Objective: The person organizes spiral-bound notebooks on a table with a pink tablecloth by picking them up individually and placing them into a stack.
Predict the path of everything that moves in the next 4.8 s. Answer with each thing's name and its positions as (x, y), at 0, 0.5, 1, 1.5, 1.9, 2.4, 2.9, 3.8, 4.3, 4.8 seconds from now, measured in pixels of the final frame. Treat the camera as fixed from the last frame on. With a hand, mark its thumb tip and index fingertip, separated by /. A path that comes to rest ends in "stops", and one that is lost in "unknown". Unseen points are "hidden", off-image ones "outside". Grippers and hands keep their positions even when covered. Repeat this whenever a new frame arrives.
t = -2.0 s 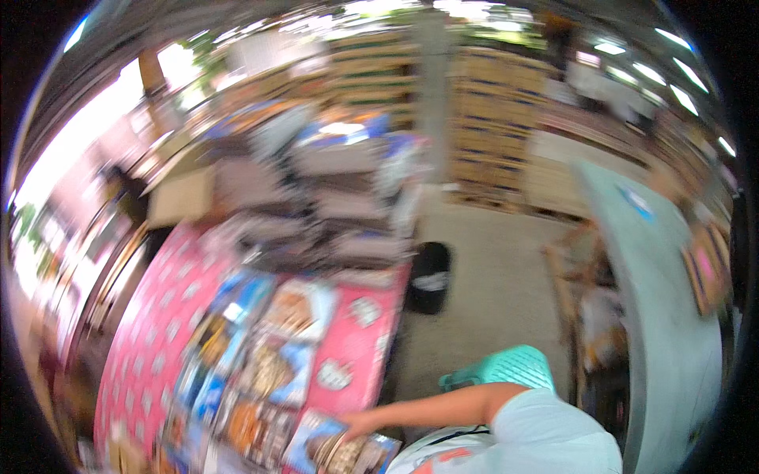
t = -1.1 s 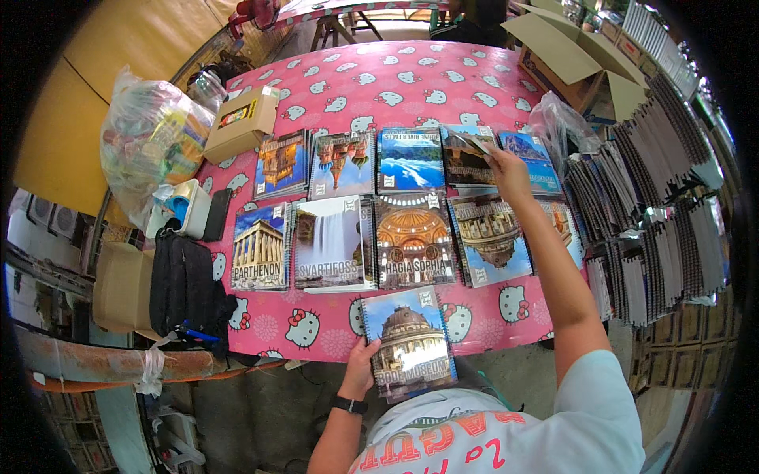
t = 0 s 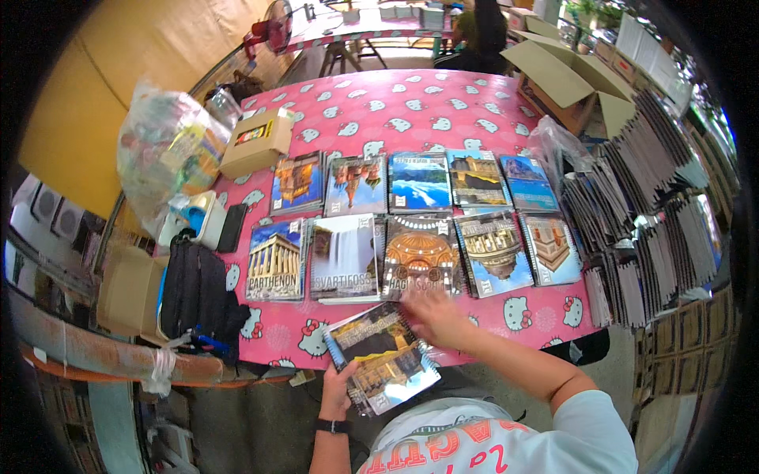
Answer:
stack of spiral notebooks: (382, 359) (382, 362) (385, 367) (384, 362) (356, 381) (345, 375) (330, 367) (327, 370) (331, 379) (339, 333)
Hagia Sophia notebook: (422, 257) (385, 361) (380, 368) hidden hidden hidden hidden hidden hidden hidden
Rhine River Falls notebook: (420, 181) (420, 181) (423, 177) (373, 360) (346, 383) hidden hidden hidden hidden hidden
Svartifoss waterfall notebook: (345, 256) (345, 256) (345, 256) (353, 254) (337, 289) (339, 380) (325, 384) hidden hidden hidden
St. Basil's Cathedral notebook: (357, 185) (357, 185) (357, 185) (357, 185) (357, 185) (360, 189) (291, 336) (331, 337) hidden hidden
Parthenon notebook: (275, 260) (275, 260) (275, 260) (275, 260) (275, 260) (275, 260) (275, 260) (319, 379) (328, 389) hidden
golden monument blue notebook: (298, 184) (298, 184) (298, 184) (298, 184) (298, 184) (298, 184) (298, 184) (299, 182) (298, 339) (358, 331)
left hand: (355, 363)/(350, 354) (342, 359)/(353, 351) (359, 376)/(354, 361) (358, 374)/(354, 361) (311, 386)/(324, 376) (318, 386)/(317, 379) (274, 362)/(295, 354) (291, 377)/(301, 369) (278, 368)/(292, 364) (310, 381)/(297, 345)
right hand: (420, 327)/(408, 297) (418, 339)/(406, 327) (432, 200)/(426, 195) (369, 283)/(365, 254) (371, 322)/(359, 315) (392, 221)/(378, 208) (338, 316)/(324, 307) (305, 218)/(299, 201) (332, 343)/(329, 327) (368, 366)/(386, 309)

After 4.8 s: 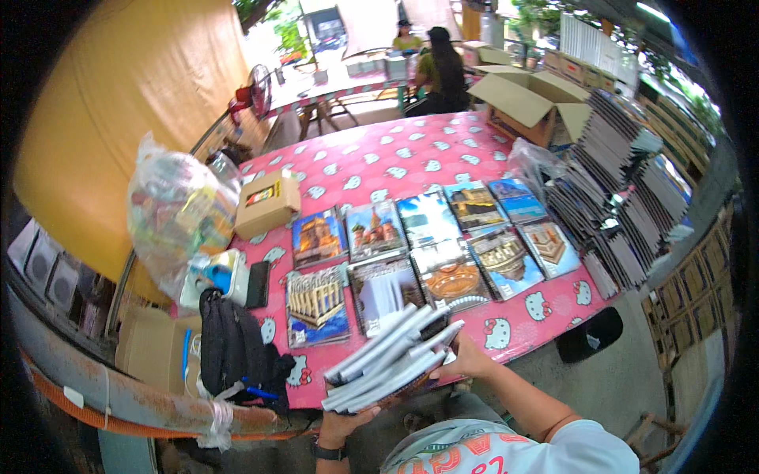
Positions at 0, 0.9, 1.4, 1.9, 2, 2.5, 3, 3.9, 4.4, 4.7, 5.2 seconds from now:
stack of spiral notebooks: (391, 359) (518, 287) (657, 71) (610, 100) (613, 102) (625, 100) stops
golden monument blue notebook: (414, 348) (524, 285) (657, 68) (611, 90) (612, 91) (626, 88) (626, 88) hidden hidden hidden hidden
Arc de Triomphe notebook: (549, 248) (549, 248) (549, 248) (549, 248) (549, 248) (549, 248) (550, 261) (475, 331) hidden hidden hidden
blue seaside cliff notebook: (517, 200) (517, 200) (517, 200) (517, 200) (517, 200) (517, 200) (517, 200) (512, 201) (450, 358) (422, 336) (426, 420)
domed building notebook: (506, 263) (506, 263) (506, 263) (506, 263) (506, 263) (506, 263) (506, 263) (506, 263) (505, 265) (449, 367) (431, 379)
castle cover notebook: (474, 205) (474, 205) (474, 205) (474, 205) (474, 205) (474, 205) (474, 205) (474, 205) (474, 205) (474, 205) (457, 218)
left hand: (376, 408)/(355, 378) (496, 287)/(485, 276) (642, 61)/(638, 61) (590, 73)/(585, 82) (592, 69)/(582, 78) (562, 119)/(567, 122) (510, 287)/(511, 290) (442, 332)/(454, 325) (432, 363)/(430, 357) (434, 370)/(423, 362) (406, 391)/(399, 388)
right hand: (429, 377)/(431, 325) (576, 304)/(573, 264) (674, 90)/(677, 87) (639, 98)/(635, 107) (643, 98)/(643, 108) (626, 224)/(623, 201) (559, 297)/(549, 275) (516, 231)/(509, 221) (514, 311)/(508, 297) (476, 273)/(471, 257) (484, 239)/(479, 234)

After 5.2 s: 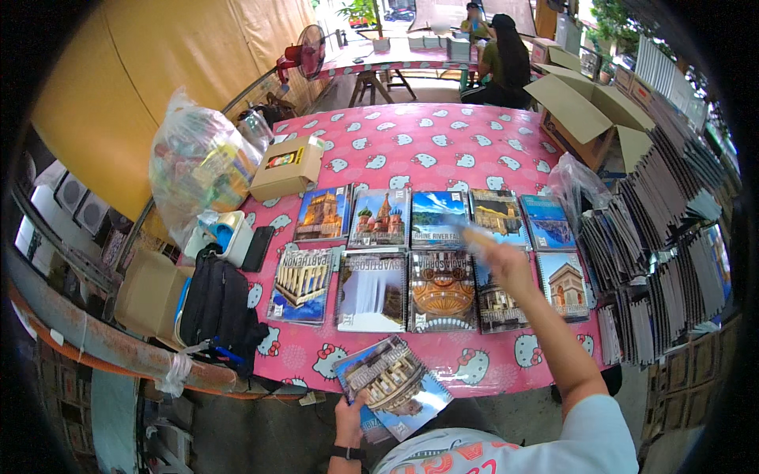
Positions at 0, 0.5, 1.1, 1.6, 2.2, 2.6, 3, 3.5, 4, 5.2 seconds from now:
castle cover notebook: (465, 229) (382, 395) hidden hidden hidden hidden hidden hidden hidden hidden
Hagia Sophia notebook: (442, 290) (438, 300) (372, 393) hidden hidden hidden hidden hidden hidden hidden
Rhine River Falls notebook: (438, 218) (438, 218) (445, 215) (355, 369) (308, 385) (315, 375) hidden hidden hidden hidden
Svartifoss waterfall notebook: (372, 290) (372, 290) (372, 290) (376, 288) (354, 374) (370, 373) hidden hidden hidden hidden
St. Basil's Cathedral notebook: (379, 218) (379, 218) (379, 218) (379, 218) (379, 218) (389, 214) (316, 368) (333, 387) hidden hidden
Parthenon notebook: (301, 284) (301, 284) (301, 284) (301, 284) (301, 284) (301, 284) (301, 284) (299, 330) (331, 391) hidden
golden monument blue notebook: (323, 214) (323, 214) (323, 214) (323, 214) (323, 214) (323, 214) (323, 214) (323, 214) (308, 224) (441, 390)
Arc de Triomphe notebook: (563, 284) (563, 284) (563, 284) (563, 284) (563, 284) (563, 284) (563, 284) (563, 284) (563, 284) (503, 370)
left hand: (364, 390)/(361, 384) (352, 396)/(354, 391) (353, 400)/(348, 396) (305, 380)/(321, 371) (311, 383)/(312, 378) (333, 385)/(294, 371) (301, 377)/(309, 370) (293, 379)/(303, 375) (310, 390)/(309, 378) (438, 391)/(433, 384)
right hand: (488, 262)/(485, 254) (442, 354)/(431, 341) (461, 232)/(476, 229) (408, 327)/(411, 302) (368, 320)/(363, 308) (384, 237)/(384, 227) (331, 325)/(328, 308) (319, 323)/(309, 317) (332, 244)/(334, 238) (522, 403)/(510, 390)

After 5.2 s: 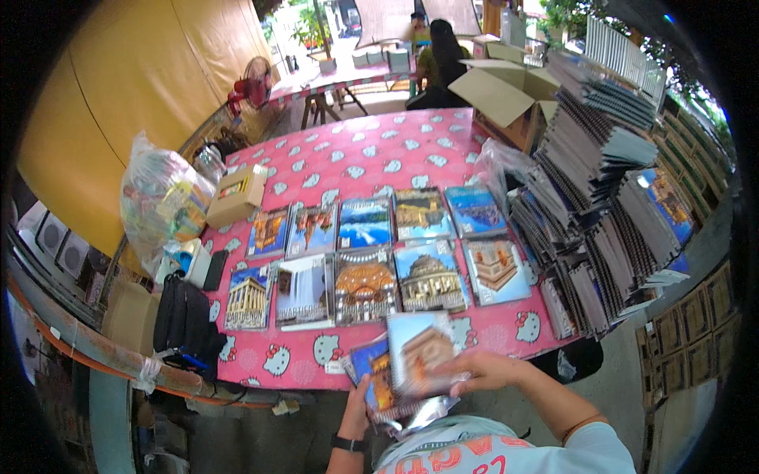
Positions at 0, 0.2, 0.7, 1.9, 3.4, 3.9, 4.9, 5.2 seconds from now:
Arc de Triomphe notebook: (421, 352) (429, 362) (405, 384) hidden hidden hidden hidden hidden
blue seaside cliff notebook: (476, 210) (476, 210) (476, 203) (335, 377) hidden hidden hidden hidden
domed building notebook: (429, 277) (429, 277) (429, 277) (391, 364) hidden hidden hidden hidden
castle cover notebook: (423, 214) (423, 214) (423, 214) (423, 214) (332, 382) (329, 386) (332, 385) (316, 381)
Hagia Sophia notebook: (365, 286) (365, 286) (365, 286) (365, 286) (371, 285) (346, 292) (378, 378) (341, 370)
left hand: (375, 380)/(375, 376) (384, 384)/(370, 374) (374, 396)/(351, 382) (354, 386)/(347, 379) (312, 391)/(330, 390) (295, 382)/(298, 377) (293, 378)/(295, 374) (285, 368)/(294, 365)
right hand: (455, 385)/(439, 373) (467, 256)/(468, 241) (483, 215)/(484, 216) (421, 338)/(412, 335) (371, 341)/(365, 315) (359, 331)/(352, 318) (360, 356)/(367, 337) (305, 332)/(315, 315)

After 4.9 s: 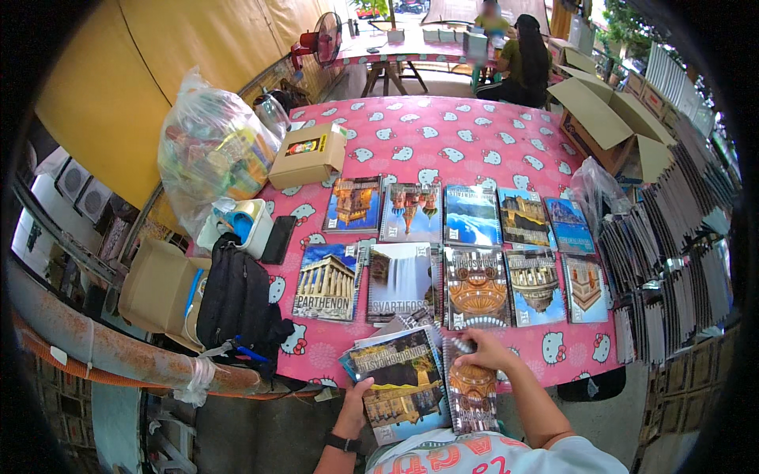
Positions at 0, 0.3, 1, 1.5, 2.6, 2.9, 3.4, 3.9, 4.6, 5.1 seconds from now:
castle cover notebook: (400, 384) (384, 381) hidden hidden hidden hidden hidden hidden hidden hidden
Hagia Sophia notebook: (471, 385) (440, 378) (400, 379) hidden hidden hidden hidden hidden hidden hidden
Rhine River Falls notebook: (472, 214) (472, 214) (467, 215) (399, 389) (410, 386) (414, 380) (410, 376) (416, 380) (414, 385) (393, 388)
Svartifoss waterfall notebook: (401, 282) (401, 282) (401, 282) (401, 282) (405, 286) (429, 285) (428, 272) (544, 324) (544, 354) (442, 376)
left hand: (370, 381)/(368, 374) (368, 372)/(372, 366) (364, 385)/(375, 381) (371, 378)/(371, 367) (393, 383)/(371, 364) (396, 380)/(372, 362) (391, 382)/(375, 362) (373, 372)/(376, 366) (374, 375)/(376, 367) (360, 366)/(378, 358)
right hand: (457, 362)/(462, 341) (418, 339)/(429, 319) (450, 241)/(453, 232) (420, 291)/(412, 272) (408, 251)/(405, 250) (441, 257)/(454, 237) (454, 283)/(463, 281) (469, 282)/(470, 274) (552, 346)/(572, 335) (440, 388)/(426, 388)

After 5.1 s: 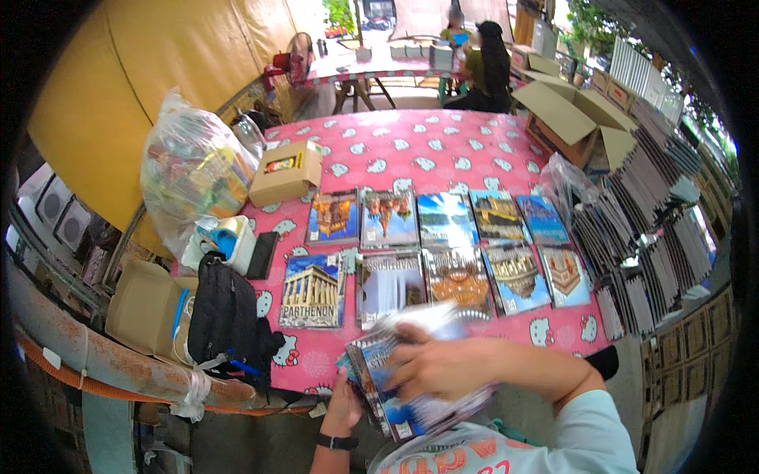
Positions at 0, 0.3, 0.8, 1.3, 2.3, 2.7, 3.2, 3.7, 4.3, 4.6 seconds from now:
Svartifoss waterfall notebook: (433, 367) (396, 392) (393, 388) hidden hidden hidden hidden hidden hidden hidden
St. Basil's Cathedral notebook: (388, 218) (383, 219) (407, 223) (396, 372) hidden hidden hidden hidden hidden hidden
Parthenon notebook: (313, 290) (313, 290) (313, 290) (313, 290) (395, 375) (406, 388) (415, 428) (446, 415) (447, 413) hidden
golden monument blue notebook: (333, 217) (333, 217) (333, 217) (333, 217) (324, 217) (334, 217) (404, 368) (435, 360) (460, 349) hidden
Arc de Triomphe notebook: (565, 275) (565, 275) (565, 275) (565, 275) (565, 275) (565, 275) (565, 275) (562, 272) (409, 374) (422, 376)
left hand: (349, 372)/(366, 363) (370, 383)/(362, 372) (366, 385)/(359, 375) (380, 383)/(377, 371) (370, 386)/(379, 377) (365, 380)/(371, 376) (363, 388)/(365, 385) (396, 379)/(370, 368) (392, 377)/(360, 363) (401, 376)/(360, 361)
right hand: (433, 379)/(419, 381) (406, 235)/(420, 222) (433, 224)/(432, 221) (347, 316)/(343, 294) (340, 250)/(337, 227) (376, 228)/(365, 222) (525, 308)/(531, 283) (573, 299)/(570, 287) (504, 284)/(502, 271) (535, 241)/(553, 237)

